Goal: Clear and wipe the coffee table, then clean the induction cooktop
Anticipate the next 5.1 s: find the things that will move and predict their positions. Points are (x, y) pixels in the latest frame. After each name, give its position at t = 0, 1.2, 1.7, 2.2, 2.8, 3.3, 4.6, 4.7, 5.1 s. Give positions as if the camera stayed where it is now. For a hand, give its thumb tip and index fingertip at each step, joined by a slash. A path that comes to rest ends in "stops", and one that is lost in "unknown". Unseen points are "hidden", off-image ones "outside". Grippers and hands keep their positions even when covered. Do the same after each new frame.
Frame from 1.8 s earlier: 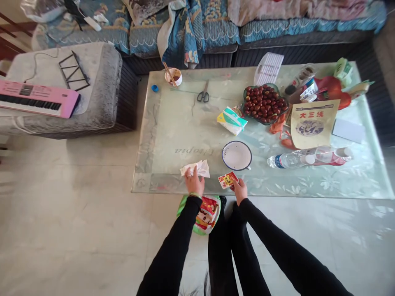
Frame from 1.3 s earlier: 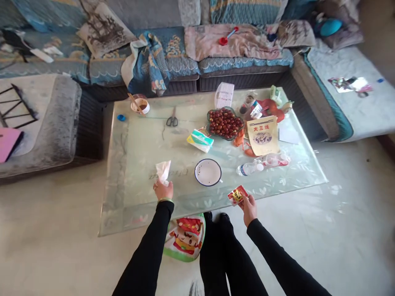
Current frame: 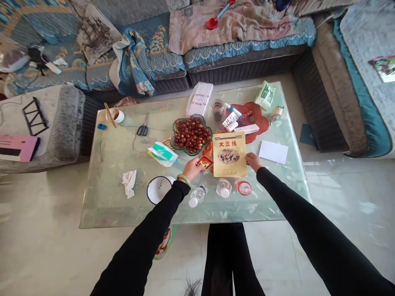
red and yellow snack packet: (204, 163) (210, 156) (217, 156) (216, 155) (242, 168) (204, 205) (210, 229) stops
orange wrapper: (208, 152) hidden hidden (214, 143) (239, 154) (193, 193) (200, 218) (199, 216) (197, 219)
yellow booklet with red title: (229, 155) (262, 172) stops
pink plastic bottle: (243, 187) (243, 187) (243, 187) (243, 187) (243, 187) (243, 187) (246, 175) (245, 176) (249, 188)
left hand: (204, 164)/(203, 165) (210, 158)/(210, 154) (220, 154)/(216, 153) (221, 151)/(215, 151) (239, 168)/(239, 162) (208, 202)/(205, 196) (209, 219)/(207, 212) (207, 218)/(205, 211) (205, 221)/(203, 217)
right hand: (244, 154)/(246, 156) (277, 175)/(280, 177) (271, 176)/(276, 176) unknown

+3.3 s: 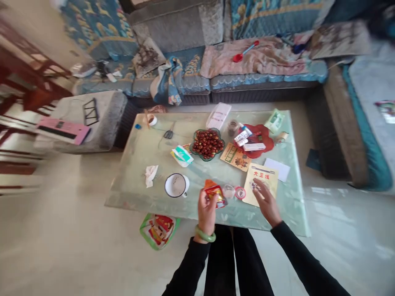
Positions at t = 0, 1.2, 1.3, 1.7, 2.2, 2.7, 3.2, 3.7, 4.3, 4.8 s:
red and yellow snack packet: (215, 196) (216, 217) (215, 216) (214, 218) (212, 221) (203, 212) (203, 197) (213, 191) (211, 187) (214, 191)
orange wrapper: (210, 185) (210, 206) (209, 204) (208, 207) (205, 212) (197, 203) (198, 190) (206, 184) (206, 180) (212, 184)
pink plastic bottle: (240, 193) (249, 184) (249, 184) (250, 194) (235, 214) (222, 205) (218, 205) (224, 200) (222, 196) (225, 195)
clear bottle with white cap: (228, 192) (228, 192) (228, 192) (228, 192) (228, 192) (228, 192) (219, 191) (229, 188) (225, 183) (227, 181)
left hand: (219, 193)/(217, 191) (216, 208)/(214, 205) (215, 207)/(213, 204) (213, 210)/(211, 208) (209, 213)/(207, 213) (201, 204)/(200, 200) (203, 191)/(205, 187) (210, 185)/(210, 183) (211, 180)/(211, 178) (215, 189)/(215, 183)
right hand: (253, 192)/(252, 181) (243, 187)/(251, 179) (243, 188)/(250, 178) (244, 197)/(249, 187) (230, 218)/(231, 204) (220, 213)/(216, 200) (219, 215)/(211, 201) (221, 208)/(218, 194) (220, 206)/(216, 191) (222, 204)/(219, 190)

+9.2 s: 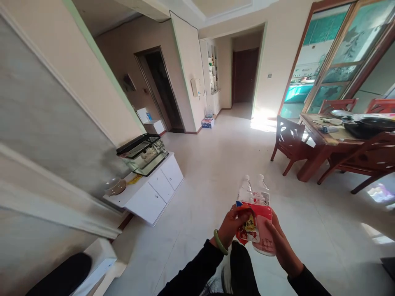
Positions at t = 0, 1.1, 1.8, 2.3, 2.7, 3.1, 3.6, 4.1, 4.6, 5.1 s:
red and yellow snack packet: (248, 226) (190, 115) (160, 111) (135, 115) (109, 120) (88, 127) (38, 146) outside outside outside
orange wrapper: (243, 210) (188, 114) (158, 110) (132, 115) (105, 120) (85, 128) (31, 147) outside outside outside
pink plastic bottle: (264, 226) (194, 116) (162, 110) (135, 114) (109, 120) (87, 128) (37, 147) outside outside outside
clear bottle with blue label: (245, 199) (188, 113) (157, 109) (129, 114) (102, 120) (80, 128) (23, 149) outside outside outside
clear bottle with white cap: (261, 189) (192, 110) (158, 107) (128, 113) (99, 119) (75, 128) (18, 148) outside outside outside
left hand: (250, 217)/(250, 210) (189, 113)/(189, 114) (158, 109)/(159, 110) (132, 114)/(132, 116) (106, 119)/(106, 121) (85, 126)/(85, 129) (32, 145)/(31, 149) outside outside outside
right hand: (266, 219)/(264, 205) (193, 112)/(194, 115) (161, 107)/(161, 110) (133, 112)/(132, 115) (107, 118)/(105, 121) (84, 126)/(81, 130) (31, 144)/(28, 150) outside outside outside

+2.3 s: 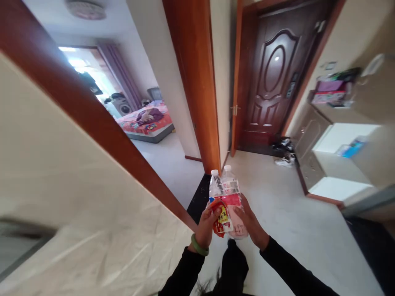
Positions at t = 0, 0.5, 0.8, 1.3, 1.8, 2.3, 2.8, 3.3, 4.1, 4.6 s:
red and yellow snack packet: (222, 220) (204, 142) (179, 133) (148, 125) (128, 118) (111, 116) (96, 114) (83, 113) (73, 112) (75, 109)
orange wrapper: (217, 206) (200, 139) (175, 132) (144, 124) (125, 118) (109, 116) (94, 114) (82, 112) (71, 112) (74, 108)
pink plastic bottle: (235, 212) (210, 139) (183, 131) (152, 124) (132, 118) (116, 117) (100, 115) (87, 113) (75, 111) (78, 108)
clear bottle with blue label: (216, 192) (199, 134) (172, 129) (142, 122) (123, 117) (108, 115) (93, 114) (81, 112) (70, 110) (74, 108)
clear bottle with white cap: (229, 178) (204, 126) (174, 124) (145, 119) (126, 114) (111, 113) (96, 112) (84, 110) (73, 109) (77, 106)
left hand: (220, 208)/(222, 201) (202, 137)/(203, 139) (176, 129)/(176, 132) (145, 122)/(146, 125) (126, 116)/(127, 118) (110, 114)/(111, 116) (95, 113)/(96, 115) (82, 111)/(84, 113) (71, 111)/(73, 112) (73, 107)/(75, 109)
right hand: (235, 205)/(236, 191) (208, 134)/(209, 134) (181, 126)/(181, 128) (149, 120)/(151, 123) (130, 115)/(132, 118) (113, 113)/(117, 116) (98, 112)/(101, 114) (85, 110)/(89, 112) (73, 108)/(76, 111) (76, 106)/(79, 108)

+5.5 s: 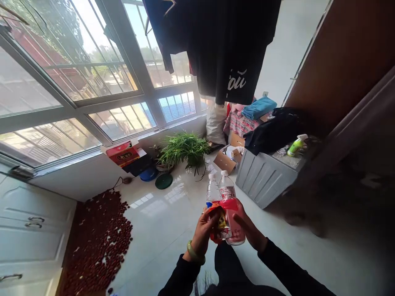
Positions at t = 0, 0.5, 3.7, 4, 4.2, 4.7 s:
red and yellow snack packet: (218, 225) (185, 143) (212, 106) (211, 106) (208, 107) (205, 123)
orange wrapper: (214, 211) (181, 140) (210, 105) (210, 105) (207, 106) (203, 123)
pink plastic bottle: (231, 218) (193, 144) (220, 107) stops
clear bottle with blue label: (213, 197) (182, 141) (213, 107) (213, 107) (213, 107) hidden
clear bottle with white cap: (226, 184) (188, 133) (216, 106) stops
left hand: (219, 213)/(221, 208) (183, 138)/(185, 140) (212, 104)/(212, 105) (211, 103)/(211, 105) (208, 104)/(209, 107) (203, 121)/(204, 125)
right hand: (236, 211)/(231, 193) (188, 135)/(190, 135) (217, 102)/(219, 104) (217, 104)/(220, 104) (217, 107)/(219, 105) (209, 124)/(208, 126)

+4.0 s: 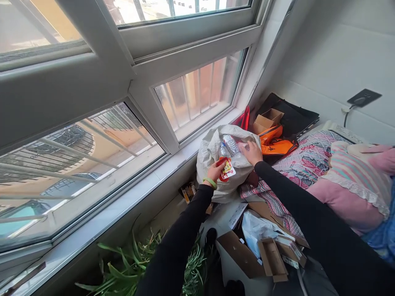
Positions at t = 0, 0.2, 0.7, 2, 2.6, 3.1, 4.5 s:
red and yellow snack packet: (226, 170) (222, 194) outside hidden hidden hidden hidden
orange wrapper: (222, 163) (215, 185) outside hidden hidden hidden hidden
left hand: (227, 160)/(225, 161) (221, 186)/(220, 182) outside unknown
right hand: (241, 147)/(247, 142) (250, 176)/(254, 164) outside unknown

